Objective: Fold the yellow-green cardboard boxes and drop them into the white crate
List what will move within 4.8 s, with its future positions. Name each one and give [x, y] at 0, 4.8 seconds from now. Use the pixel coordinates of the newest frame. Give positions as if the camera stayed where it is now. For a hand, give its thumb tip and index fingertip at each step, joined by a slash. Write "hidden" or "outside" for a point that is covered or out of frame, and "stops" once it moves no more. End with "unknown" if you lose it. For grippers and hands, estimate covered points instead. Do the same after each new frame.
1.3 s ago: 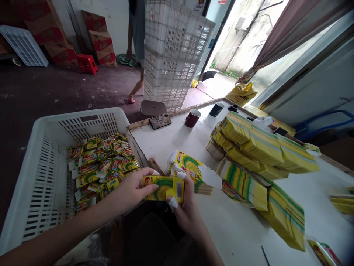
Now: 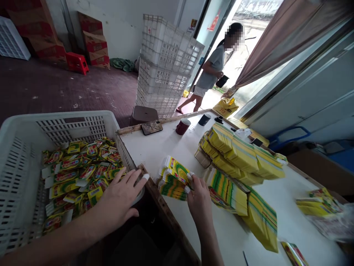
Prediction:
yellow-green cardboard box: [180, 171] [152, 199]
right hand: [192, 188]/[190, 174] [152, 204]/[149, 195]

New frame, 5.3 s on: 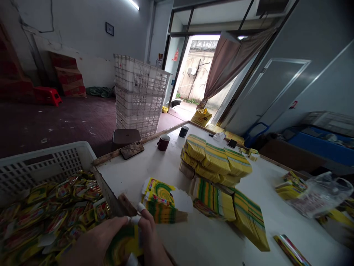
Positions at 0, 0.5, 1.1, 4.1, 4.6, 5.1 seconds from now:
yellow-green cardboard box: [163, 194] [162, 191] [163, 192] [117, 249] [130, 228] [128, 238]
left hand: [119, 253]/[131, 222] [111, 244]/[120, 211] outside/[128, 233] [123, 260]/[124, 212] [126, 251]/[126, 208] [122, 252]/[132, 217]
right hand: [128, 249]/[129, 223] [175, 202]/[173, 191] [177, 208]/[173, 190] [127, 248]/[124, 246] [142, 219]/[132, 217] [136, 223]/[130, 208]

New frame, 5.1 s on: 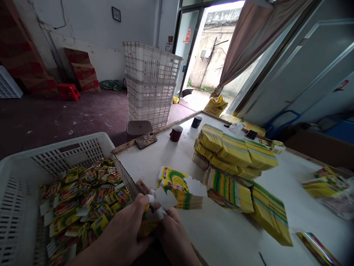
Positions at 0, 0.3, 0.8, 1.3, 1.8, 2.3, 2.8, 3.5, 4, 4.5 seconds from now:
yellow-green cardboard box: [177, 180] [177, 180] [177, 180] [177, 180] [177, 180] [177, 180] [178, 177] [123, 209] [149, 209] [145, 215]
left hand: [144, 228]/[151, 201] [140, 231]/[149, 204] [141, 228]/[148, 203] [143, 228]/[148, 200] [142, 223]/[149, 198] [137, 225]/[152, 201] [140, 222]/[144, 198] [121, 197]/[134, 195] [145, 203]/[149, 197] [140, 199]/[143, 198]
right hand: [155, 206]/[149, 193] [150, 223]/[147, 196] [155, 232]/[148, 221] [152, 237]/[148, 218] [159, 211]/[155, 195] [162, 201]/[153, 195] [188, 190]/[187, 177] [116, 248]/[132, 208] [156, 215]/[154, 210] [150, 221]/[150, 217]

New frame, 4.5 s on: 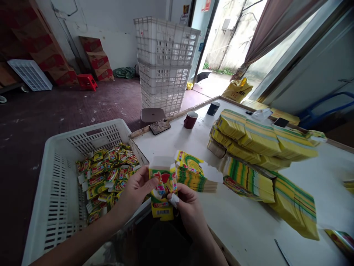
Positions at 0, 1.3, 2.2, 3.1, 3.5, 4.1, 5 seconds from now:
yellow-green cardboard box: [191, 163] [191, 163] [191, 163] [191, 163] [191, 163] [192, 162] [141, 182]
left hand: [158, 176]/[160, 175] [168, 199]/[164, 172] [160, 200]/[167, 179] [163, 201]/[164, 178] [164, 201]/[168, 180] [155, 198]/[158, 178] unknown
right hand: [168, 195]/[168, 193] [185, 187]/[175, 188] [178, 199]/[175, 176] [169, 204]/[171, 182] [177, 193]/[175, 175] [202, 173]/[201, 162] [147, 201]/[159, 183]

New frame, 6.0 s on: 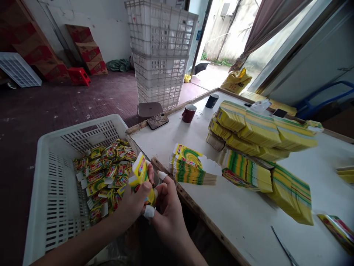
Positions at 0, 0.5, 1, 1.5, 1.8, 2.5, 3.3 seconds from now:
yellow-green cardboard box: [142, 180] [161, 182] [165, 189] [164, 184] [166, 190] [161, 185] [164, 188]
left hand: [148, 180]/[154, 170] [150, 167]/[154, 164] [170, 202]/[169, 177] [168, 193]/[165, 168] [160, 195]/[165, 186] [158, 192]/[160, 175] [155, 193]/[161, 174]
right hand: [139, 208]/[154, 176] [169, 188]/[173, 191] [182, 196]/[199, 172] [186, 185]/[167, 176] [166, 184]/[161, 169] [172, 191]/[166, 172] [177, 183]/[177, 166]

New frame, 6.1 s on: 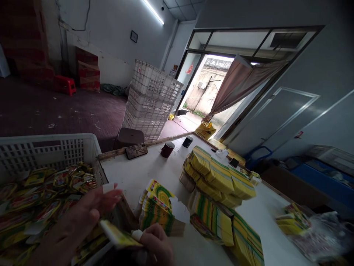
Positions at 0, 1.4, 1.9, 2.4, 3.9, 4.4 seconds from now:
yellow-green cardboard box: [120, 236] [126, 246] [120, 245] [118, 243] [126, 233] [126, 235]
right hand: [133, 239]/[135, 246] [122, 246]/[131, 219] outside/[130, 223] outside/[122, 244] [139, 249]/[137, 235] [136, 252]/[141, 228]

